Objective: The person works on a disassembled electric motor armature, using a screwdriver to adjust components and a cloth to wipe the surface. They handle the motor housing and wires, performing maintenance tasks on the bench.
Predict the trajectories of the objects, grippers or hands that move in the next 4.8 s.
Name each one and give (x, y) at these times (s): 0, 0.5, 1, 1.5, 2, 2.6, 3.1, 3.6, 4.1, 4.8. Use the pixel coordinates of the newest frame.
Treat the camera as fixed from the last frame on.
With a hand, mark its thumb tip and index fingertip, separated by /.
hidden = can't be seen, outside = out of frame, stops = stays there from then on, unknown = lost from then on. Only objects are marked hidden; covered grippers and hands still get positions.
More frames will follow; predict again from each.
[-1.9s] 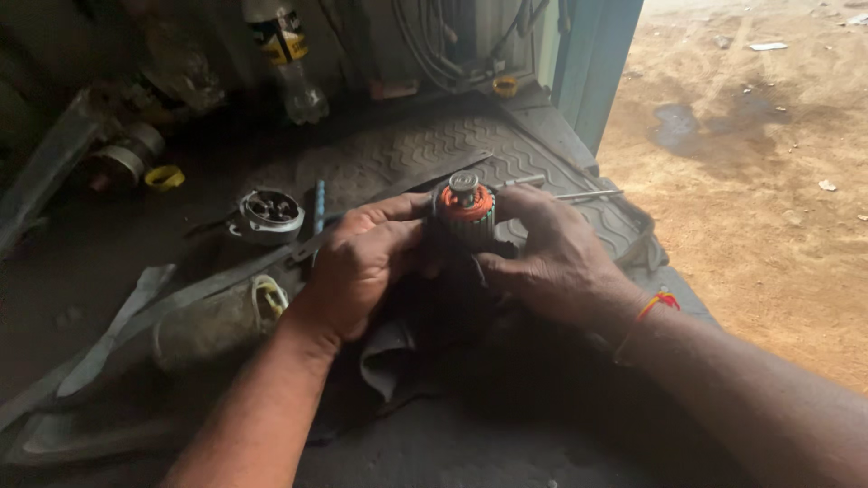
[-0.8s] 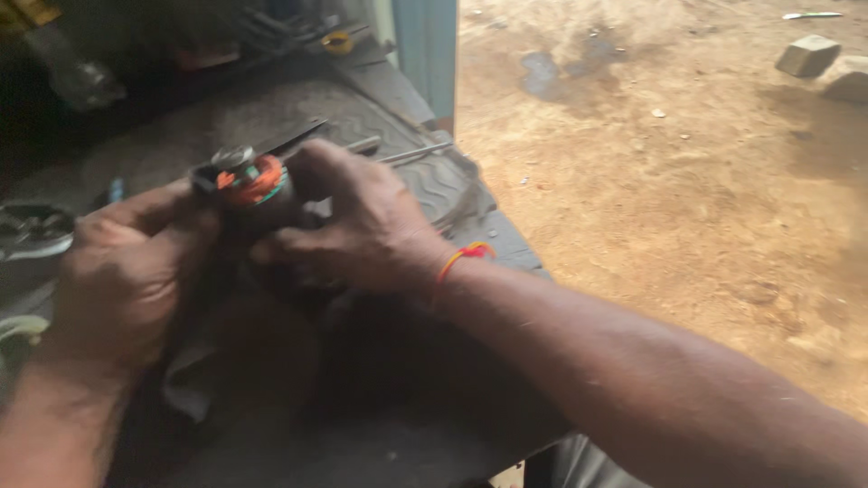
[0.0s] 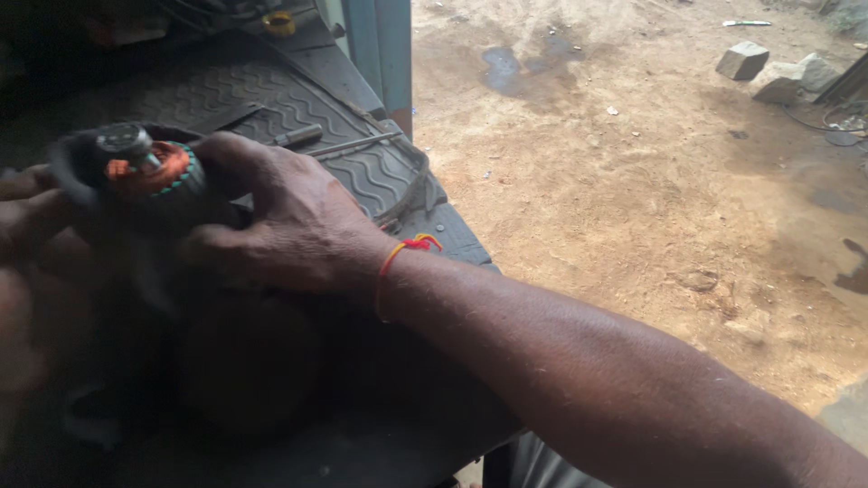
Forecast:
motor armature with orange windings and gear housing: (170, 206) (172, 199) (166, 203) (165, 201) (60, 180) (166, 195) (171, 201) (181, 202) (167, 202) (177, 201)
dark cleaning cloth: (136, 319) (136, 323) (121, 319) (120, 319) outside (111, 324) (123, 327) (133, 317) (126, 319) (139, 313)
left hand: (117, 220)/(154, 197) (136, 228)/(155, 188) (155, 242)/(168, 188) (159, 240)/(160, 182) (46, 219)/(44, 155) (135, 233)/(133, 170) (102, 231)/(136, 179) (135, 231)/(136, 171) (133, 239)/(136, 185) (170, 239)/(161, 194)
right hand: (186, 247)/(191, 149) (186, 248)/(201, 167) (191, 246)/(180, 172) (178, 236)/(174, 162) (89, 234)/(66, 131) (183, 242)/(191, 162) (183, 252)/(162, 181) (177, 247)/(181, 171) (183, 252)/(181, 170) (198, 249)/(178, 171)

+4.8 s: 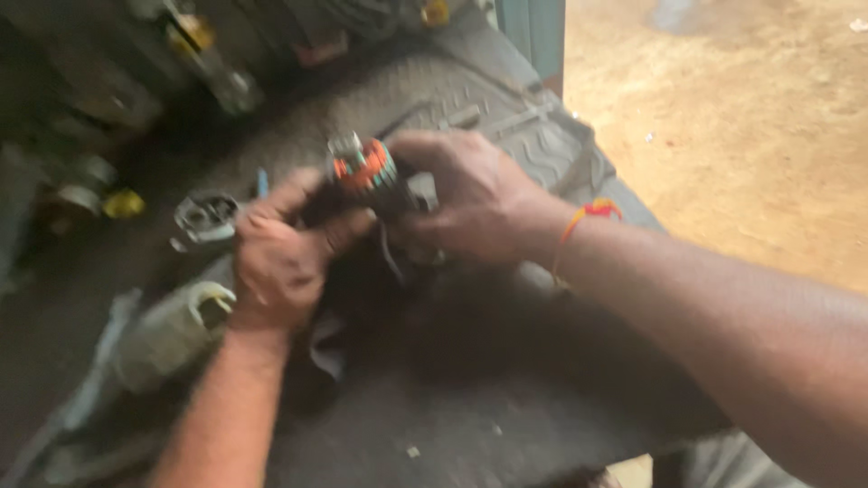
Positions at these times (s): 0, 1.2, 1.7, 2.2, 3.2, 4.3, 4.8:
motor armature with orange windings and gear housing: (377, 190) (376, 192) (379, 188) (384, 177) (381, 186) (330, 178) (369, 192)
dark cleaning cloth: (355, 285) (341, 281) (336, 258) (361, 273) (364, 280) (384, 265) (491, 252)
left hand: (374, 223)/(365, 184) (353, 217)/(347, 160) (317, 183)/(332, 154) (371, 201)/(367, 148) (380, 226)/(374, 191) (136, 172)/(202, 148) (393, 262)/(385, 187)
right hand: (395, 231)/(376, 163) (388, 235)/(382, 153) (388, 228)/(371, 152) (389, 214)/(388, 151) (403, 234)/(377, 169) (378, 191)/(371, 181) (431, 141)/(418, 129)

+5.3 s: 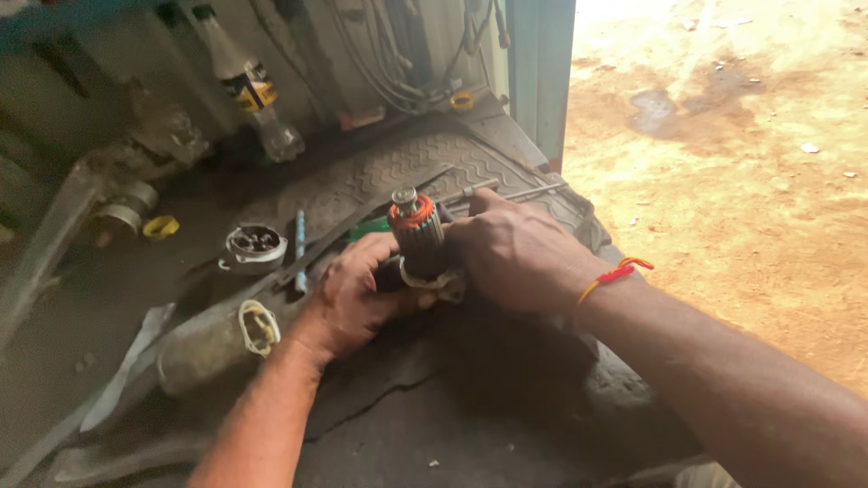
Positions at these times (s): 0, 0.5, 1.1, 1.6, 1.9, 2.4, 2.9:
dark cleaning cloth: (509, 325) (530, 345) (517, 351) (517, 343) (512, 349) (478, 389) (463, 382)
right hand: (471, 253)/(457, 250) (476, 255)/(461, 239) (460, 288)/(470, 272) (461, 288)/(469, 262) (467, 274)/(472, 272) (430, 329)/(422, 308) (431, 331)/(410, 312)

